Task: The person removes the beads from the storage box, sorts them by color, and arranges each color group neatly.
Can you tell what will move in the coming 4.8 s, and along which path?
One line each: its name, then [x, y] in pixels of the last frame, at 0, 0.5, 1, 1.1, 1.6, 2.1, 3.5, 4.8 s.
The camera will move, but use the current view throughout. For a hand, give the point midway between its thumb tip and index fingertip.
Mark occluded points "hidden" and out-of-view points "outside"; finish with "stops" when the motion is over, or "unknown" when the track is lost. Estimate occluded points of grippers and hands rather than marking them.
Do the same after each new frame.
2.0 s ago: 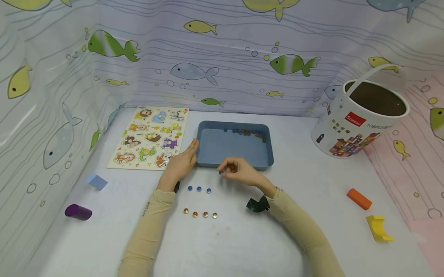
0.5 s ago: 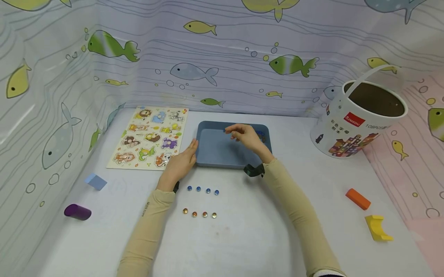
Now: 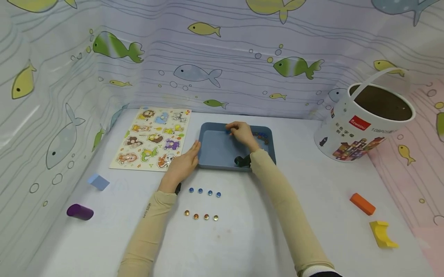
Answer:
blue glass bead: [228, 132] [228, 132] [230, 133] [230, 133] [234, 137] [231, 151] [228, 196] [228, 196]
right hand: [225, 128] [224, 132] [227, 133] [226, 133] [228, 134] [226, 149] [234, 153] [233, 132]

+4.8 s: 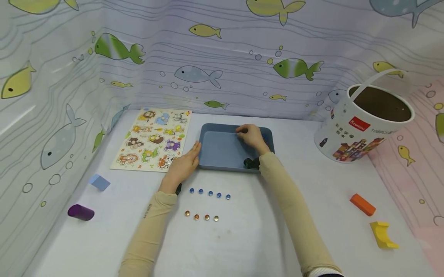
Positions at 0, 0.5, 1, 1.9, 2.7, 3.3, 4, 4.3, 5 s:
blue glass bead: [238, 133] [239, 140] [234, 181] [236, 196] stops
blue glass bead: hidden hidden hidden hidden [245, 134] [245, 141] [240, 150] [243, 167] [242, 195]
right hand: [233, 132] [234, 140] [230, 182] [235, 175] [243, 133] [241, 139] [237, 150] [239, 169] [239, 198]

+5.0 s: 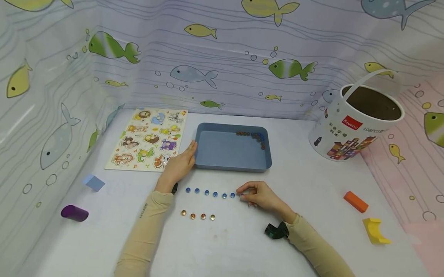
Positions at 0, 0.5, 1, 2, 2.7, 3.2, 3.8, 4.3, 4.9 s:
amber glass bead: hidden hidden [239, 133] [238, 132] [237, 131] [231, 138] [225, 155] [219, 195] [223, 212]
right hand: [235, 196] [240, 182] [248, 134] [233, 131] [232, 130] [227, 137] [221, 155] [217, 194] [218, 215]

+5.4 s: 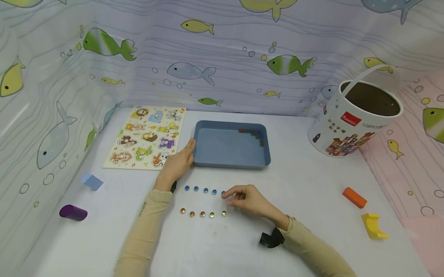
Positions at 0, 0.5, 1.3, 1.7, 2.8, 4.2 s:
orange glass bead: [241, 131] [241, 131] [241, 131] [240, 134] [241, 132] [232, 214]
right hand: [221, 201] [240, 134] [238, 125] [235, 132] [237, 133] [228, 219]

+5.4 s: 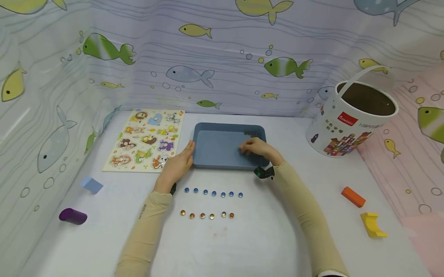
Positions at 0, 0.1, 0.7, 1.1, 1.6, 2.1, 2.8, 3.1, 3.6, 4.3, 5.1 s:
amber glass bead: hidden hidden [229, 132] [218, 132] [223, 132] [249, 129] [252, 169] [245, 198] [241, 215] stops
right hand: [237, 148] [237, 146] [232, 127] [213, 132] [219, 132] [244, 129] [248, 169] [242, 199] [235, 219] [246, 156] [235, 121]

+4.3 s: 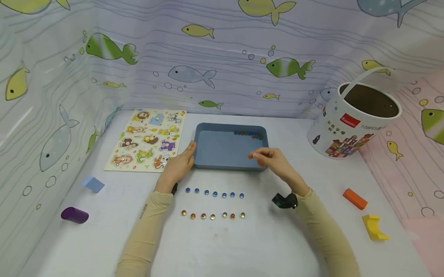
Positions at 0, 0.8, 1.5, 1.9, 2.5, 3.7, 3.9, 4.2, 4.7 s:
amber glass bead: [235, 133] [235, 133] [236, 134] [239, 127] [263, 127] [252, 214] stops
right hand: [247, 157] [236, 122] [231, 134] [234, 126] [259, 126] [246, 218] [245, 221] [248, 205] [231, 162]

